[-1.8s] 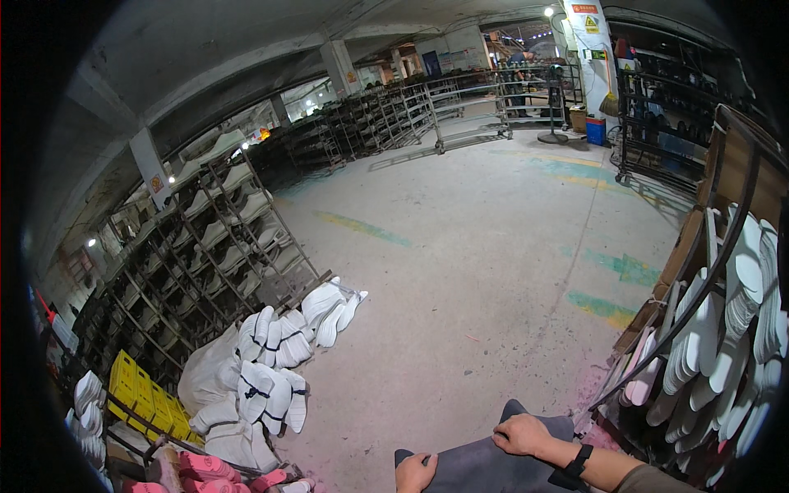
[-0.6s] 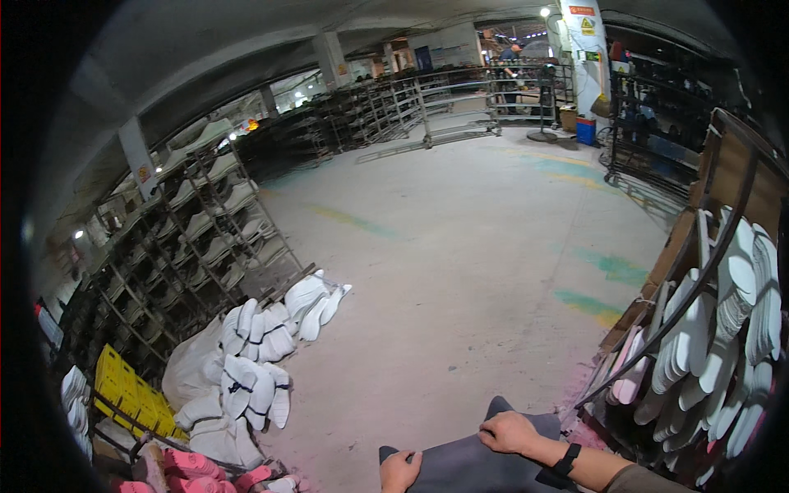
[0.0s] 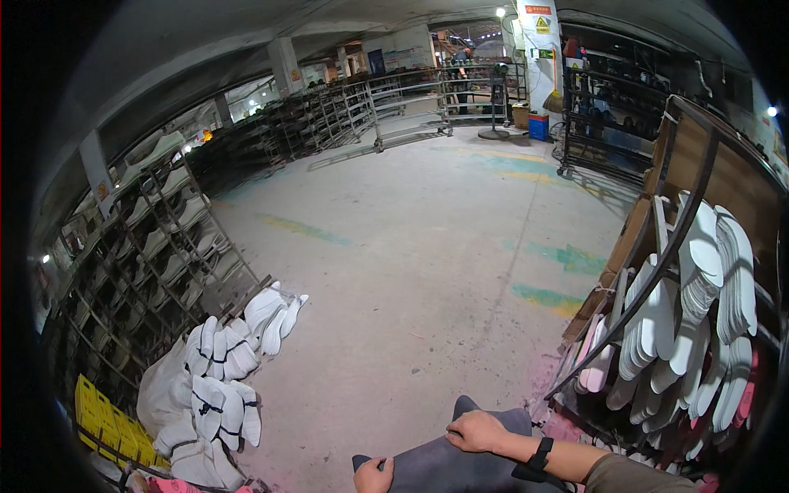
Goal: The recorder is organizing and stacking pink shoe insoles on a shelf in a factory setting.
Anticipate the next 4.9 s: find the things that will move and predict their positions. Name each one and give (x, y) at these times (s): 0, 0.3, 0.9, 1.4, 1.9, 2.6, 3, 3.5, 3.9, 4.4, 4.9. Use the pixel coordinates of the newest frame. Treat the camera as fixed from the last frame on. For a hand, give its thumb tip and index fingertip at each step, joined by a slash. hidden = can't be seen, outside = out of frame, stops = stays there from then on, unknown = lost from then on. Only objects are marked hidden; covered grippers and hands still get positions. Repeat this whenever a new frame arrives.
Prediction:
right hand: (450, 437)/(452, 431) (449, 438)/(452, 431) (449, 439)/(451, 432) (448, 439)/(452, 432) (448, 439)/(451, 432) (447, 439)/(451, 432) (449, 439)/(453, 432) (448, 439)/(451, 431) (448, 437)/(449, 430) outside outside

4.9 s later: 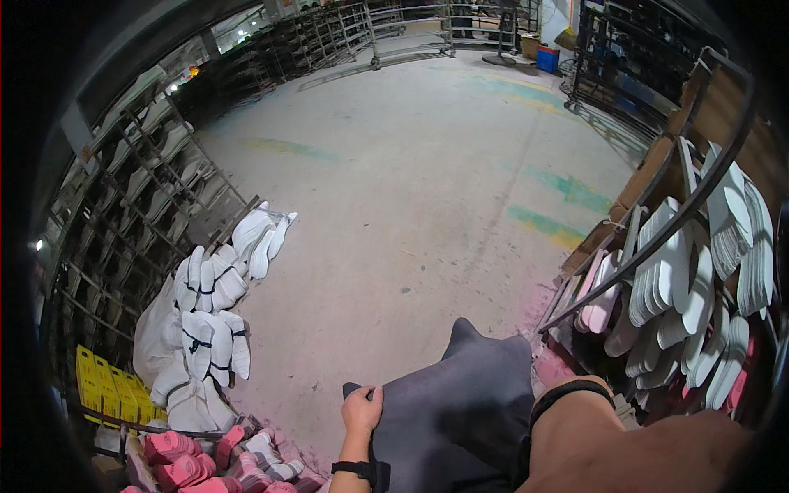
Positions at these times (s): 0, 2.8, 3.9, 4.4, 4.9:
right hand: outside (699, 469)/(700, 468) (443, 351)/(447, 347) stops

